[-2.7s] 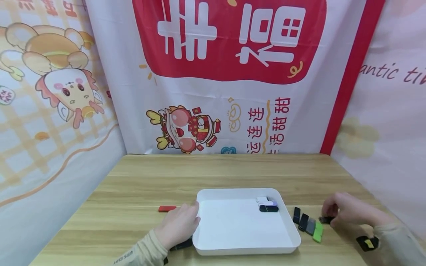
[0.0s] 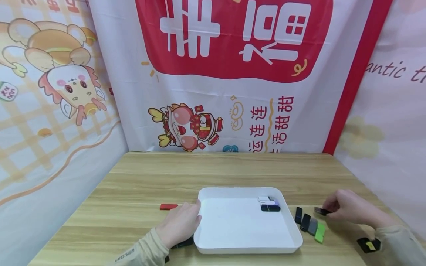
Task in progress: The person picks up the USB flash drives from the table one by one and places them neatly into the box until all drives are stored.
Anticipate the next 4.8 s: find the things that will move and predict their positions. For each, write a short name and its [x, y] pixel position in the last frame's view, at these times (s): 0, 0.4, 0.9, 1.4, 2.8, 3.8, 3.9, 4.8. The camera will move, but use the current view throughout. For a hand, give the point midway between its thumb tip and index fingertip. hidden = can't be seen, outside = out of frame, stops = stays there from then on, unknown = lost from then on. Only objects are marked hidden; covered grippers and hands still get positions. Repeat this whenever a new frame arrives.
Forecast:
black USB drive with translucent cap: [323, 211] [315, 204] [292, 196] [271, 210] [271, 213] stops
right hand: [322, 214] [312, 207] [290, 198] [271, 210] [269, 212] [315, 211] [318, 213] [314, 225]

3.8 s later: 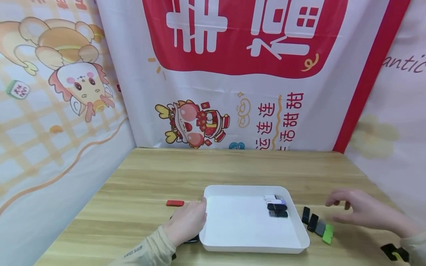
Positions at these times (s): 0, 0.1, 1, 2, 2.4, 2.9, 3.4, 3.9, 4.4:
green USB drive: [328, 233] [328, 233] [328, 233] [327, 234] [329, 235] [329, 238] [326, 235] [321, 221] [313, 211]
right hand: [324, 213] [326, 215] [322, 227] [325, 229] [331, 230] [330, 235] [329, 233] [323, 223] [314, 214]

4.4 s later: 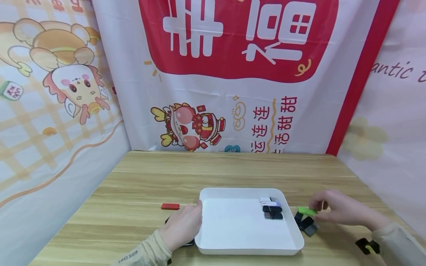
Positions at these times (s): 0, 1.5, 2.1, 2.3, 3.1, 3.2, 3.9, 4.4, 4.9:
green USB drive: [308, 211] [282, 200] [277, 202] [276, 205] [274, 217] [274, 218] stops
right hand: [308, 215] [282, 203] [276, 204] [276, 207] [275, 217] stops

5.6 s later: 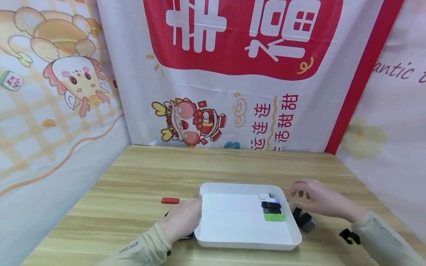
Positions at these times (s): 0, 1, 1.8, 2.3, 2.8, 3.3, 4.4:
gray USB drive: [310, 225] [311, 225] [311, 226] [312, 227] [312, 228] [311, 230] [286, 202]
right hand: [287, 201] [312, 221] [312, 221] [315, 221] [318, 224] [319, 228] [288, 206]

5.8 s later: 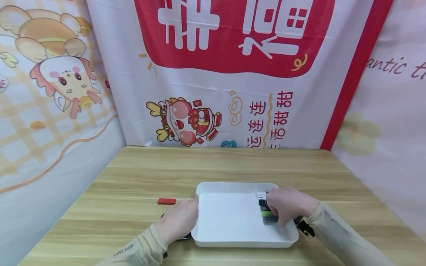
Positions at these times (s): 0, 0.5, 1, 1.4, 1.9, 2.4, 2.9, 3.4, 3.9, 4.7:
right hand: [277, 215] [277, 217] [277, 217] [277, 219] [276, 218] [280, 198] [302, 210] [299, 213] [298, 214] [298, 216]

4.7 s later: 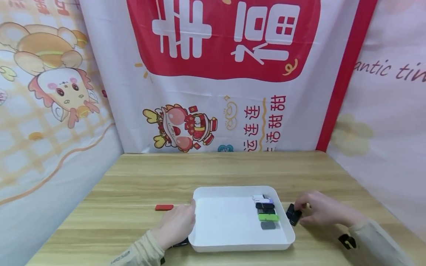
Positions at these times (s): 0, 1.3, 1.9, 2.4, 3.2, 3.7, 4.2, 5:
black USB drive: [296, 217] [297, 218] [296, 217] [297, 214] [300, 208] [300, 205] [300, 203] [288, 205]
right hand: [294, 216] [296, 219] [297, 218] [300, 215] [301, 211] [302, 208] [302, 207] [290, 209]

